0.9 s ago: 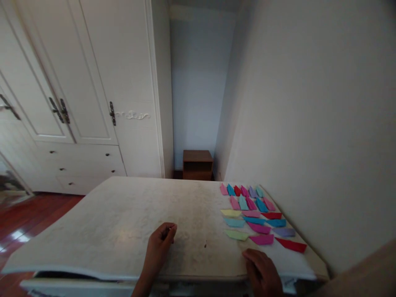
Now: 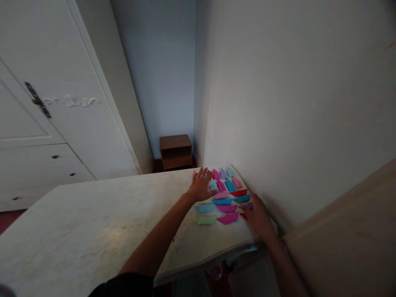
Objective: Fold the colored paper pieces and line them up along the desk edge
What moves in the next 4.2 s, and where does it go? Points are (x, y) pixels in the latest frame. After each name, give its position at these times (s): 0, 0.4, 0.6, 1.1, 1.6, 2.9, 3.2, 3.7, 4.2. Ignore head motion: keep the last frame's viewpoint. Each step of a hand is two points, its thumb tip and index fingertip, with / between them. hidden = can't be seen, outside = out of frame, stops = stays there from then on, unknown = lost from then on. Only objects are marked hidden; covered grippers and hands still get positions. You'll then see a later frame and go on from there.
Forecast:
magenta paper boat: (228, 219) (228, 219) (228, 219) (228, 219) (227, 222) hidden (153, 237) stops
left hand: (218, 195)/(212, 174) (223, 194)/(218, 176) (221, 190)/(214, 172) (219, 188)/(209, 173) (217, 195)/(212, 183) (134, 218)/(131, 212) (114, 223)/(107, 211) (137, 231)/(124, 213) (127, 224)/(115, 213)

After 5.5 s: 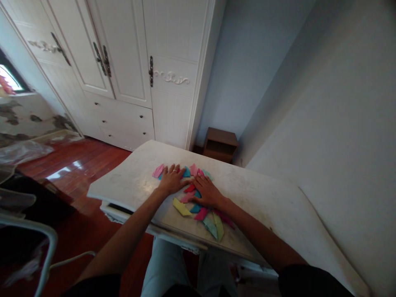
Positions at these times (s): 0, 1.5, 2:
left hand: (189, 181)/(185, 168) (171, 176)/(169, 170) (179, 182)/(180, 180)
right hand: (189, 200)/(192, 179) (220, 218)/(219, 193) (197, 199)/(199, 184)

